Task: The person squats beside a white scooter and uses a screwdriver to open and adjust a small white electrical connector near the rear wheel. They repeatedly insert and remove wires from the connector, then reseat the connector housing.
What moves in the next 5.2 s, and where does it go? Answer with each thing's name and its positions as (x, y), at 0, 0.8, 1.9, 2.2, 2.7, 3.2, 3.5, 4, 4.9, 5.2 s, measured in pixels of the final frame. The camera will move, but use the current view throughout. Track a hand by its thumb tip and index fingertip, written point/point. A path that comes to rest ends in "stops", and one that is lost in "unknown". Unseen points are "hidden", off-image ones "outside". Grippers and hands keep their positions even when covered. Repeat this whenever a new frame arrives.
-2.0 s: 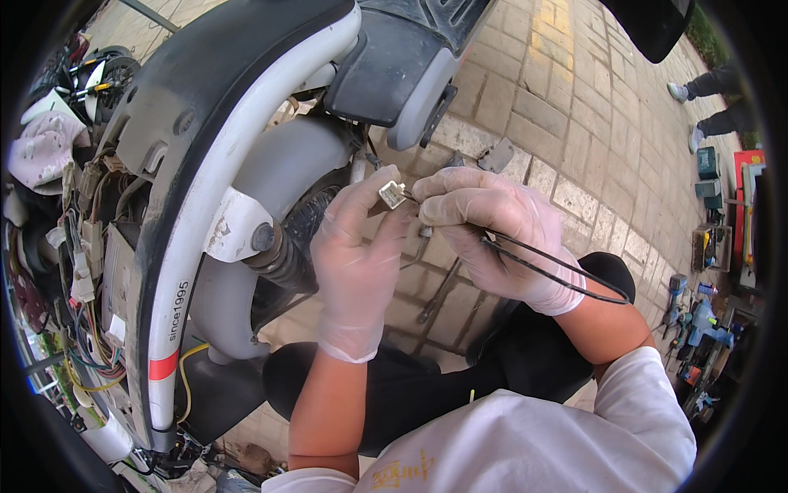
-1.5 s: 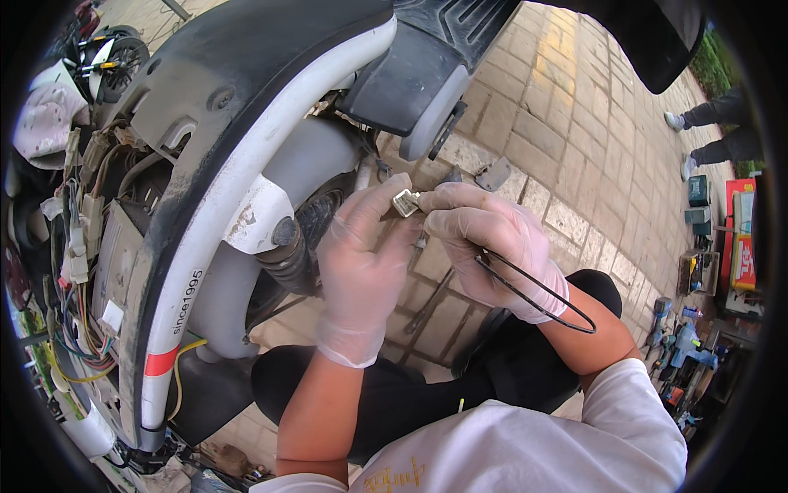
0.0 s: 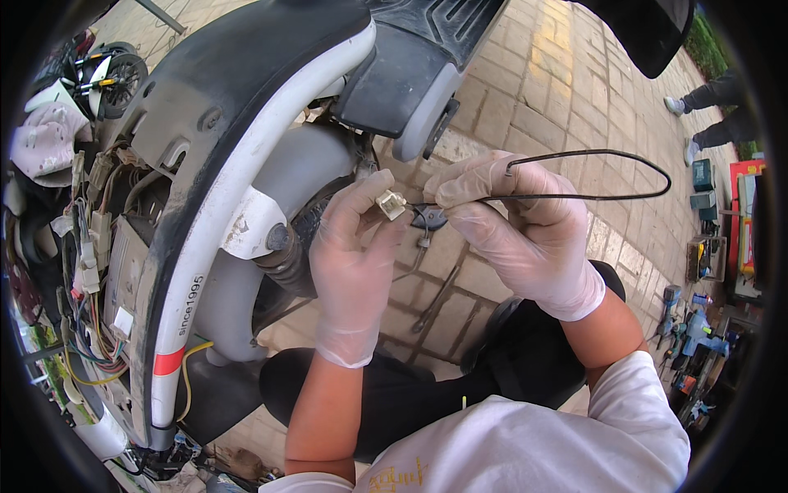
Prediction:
small white electrical connector: (390, 205) hidden (382, 230) (383, 227) (385, 222) (377, 208) (366, 217) (367, 223) (360, 225) (356, 224)
thin black loop-handled pick tool: (560, 180) (474, 228) (445, 203) (422, 209) (482, 195) (500, 221) (498, 235) (427, 201) (439, 241) (427, 236)
left hand: (403, 216)/(385, 178) (393, 226)/(379, 186) (387, 230)/(377, 195) (385, 233)/(382, 196) (400, 228)/(389, 182) (396, 217)/(385, 175) (393, 210)/(380, 182) (402, 203)/(388, 206) (399, 195)/(379, 222) (393, 191)/(376, 219)
right hand: (448, 217)/(445, 201) (414, 231)/(414, 214) (419, 227)/(414, 210) (417, 229)/(410, 212) (429, 226)/(418, 203) (507, 235)/(454, 194) (500, 244)/(451, 195) (497, 226)/(443, 189) (503, 269)/(448, 212) (524, 269)/(454, 213)

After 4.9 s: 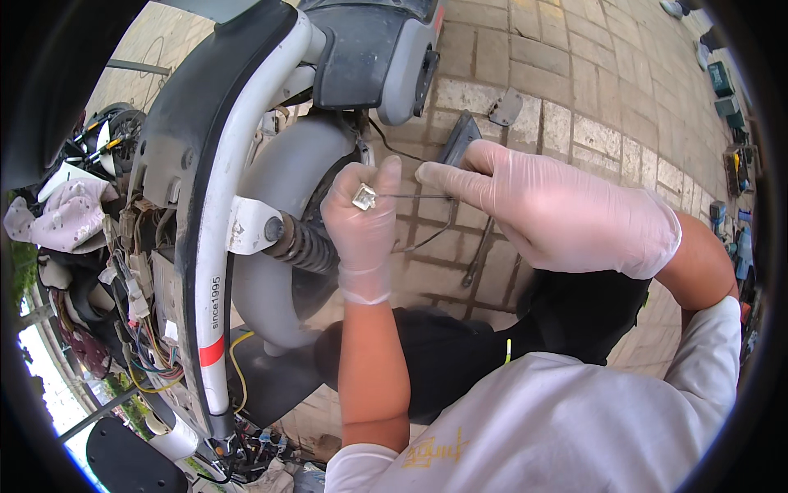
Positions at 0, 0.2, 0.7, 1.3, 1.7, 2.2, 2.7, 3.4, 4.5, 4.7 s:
thin black loop-handled pick tool: (431, 196) (414, 194) (382, 195) hidden hidden hidden hidden hidden (394, 198) (392, 195)
left hand: (394, 160)/(382, 190) (386, 158)/(378, 188) (376, 156)/(376, 184) (378, 158)/(376, 181) (374, 156)/(376, 184) (381, 161)/(379, 192) (386, 172)/(373, 196) (388, 156)/(384, 192) stops
right hand: (507, 210)/(430, 165) (529, 206)/(433, 166) (487, 245)/(406, 177) (465, 249)/(413, 191) (463, 257)/(424, 198) (467, 248)/(467, 218) (455, 235)/(460, 211) (461, 258)/(466, 227) (484, 237)/(415, 188) (475, 241)/(408, 184)

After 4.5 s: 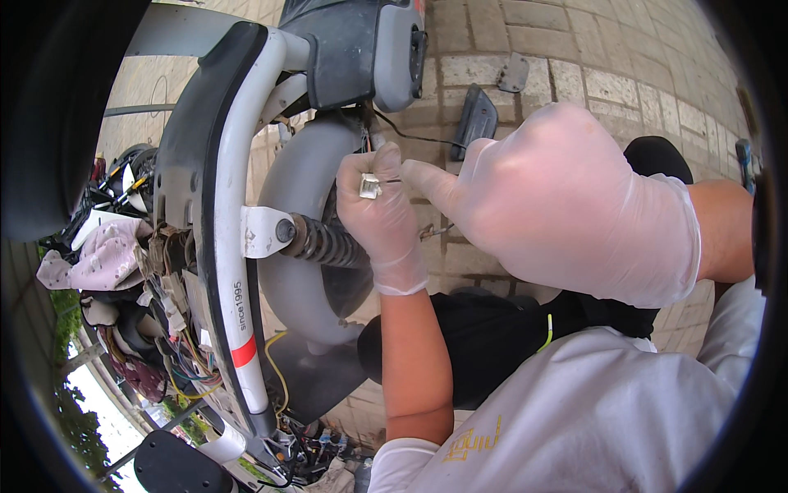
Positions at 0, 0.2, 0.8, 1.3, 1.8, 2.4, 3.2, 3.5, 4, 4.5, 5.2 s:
small white electrical connector: (369, 186) (370, 185) (366, 185) (367, 186) (363, 185) (358, 187) (351, 189) (366, 187) (374, 185) stops
thin black loop-handled pick tool: (393, 181) (390, 179) (381, 179) (382, 179) hidden hidden hidden (431, 207) (453, 164) (451, 203) (447, 230)
left hand: (389, 145)/(390, 168) (389, 146)/(390, 167) (386, 142)/(385, 162) (386, 147)/(383, 164) (386, 150)/(383, 164) (375, 154)/(375, 168) (373, 154)/(373, 174) (389, 150)/(386, 173) (395, 148)/(389, 164) (394, 144)/(389, 158) (394, 141)/(389, 158)
right hand: (494, 206)/(411, 168) (485, 211)/(403, 165) (470, 222)/(401, 171) (466, 210)/(402, 174) (466, 224)/(443, 176) (470, 231)/(448, 189) (482, 251)/(433, 212) (446, 227)/(417, 216) (415, 200)/(377, 179) (424, 207)/(383, 190) (411, 218)/(375, 197)

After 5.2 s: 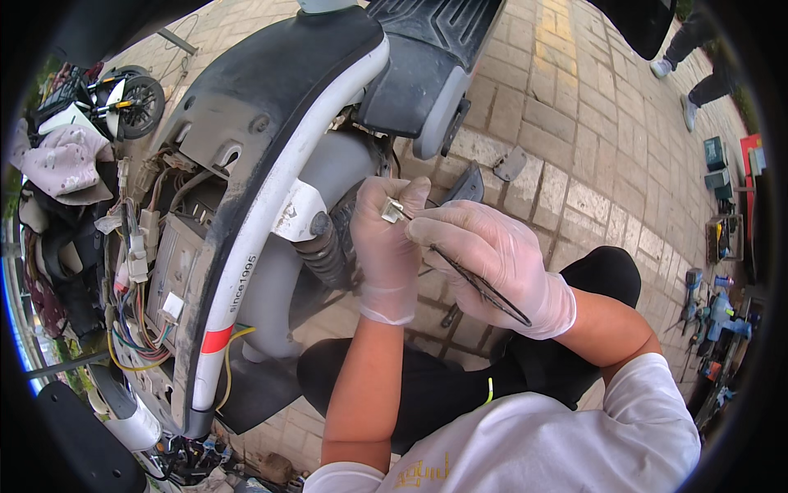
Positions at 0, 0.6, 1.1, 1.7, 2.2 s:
thin black loop-handled pick tool: (468, 275) (464, 212) (460, 168) (472, 158) (447, 193)
left hand: (425, 184)/(411, 197) (426, 194)/(415, 198) (416, 198)/(399, 206) (416, 203)/(407, 168) (405, 213)/(400, 182)
right hand: (432, 256)/(420, 225) (427, 218)/(419, 209) (417, 200)/(415, 200) (421, 196)/(425, 191) (425, 216)/(429, 200)

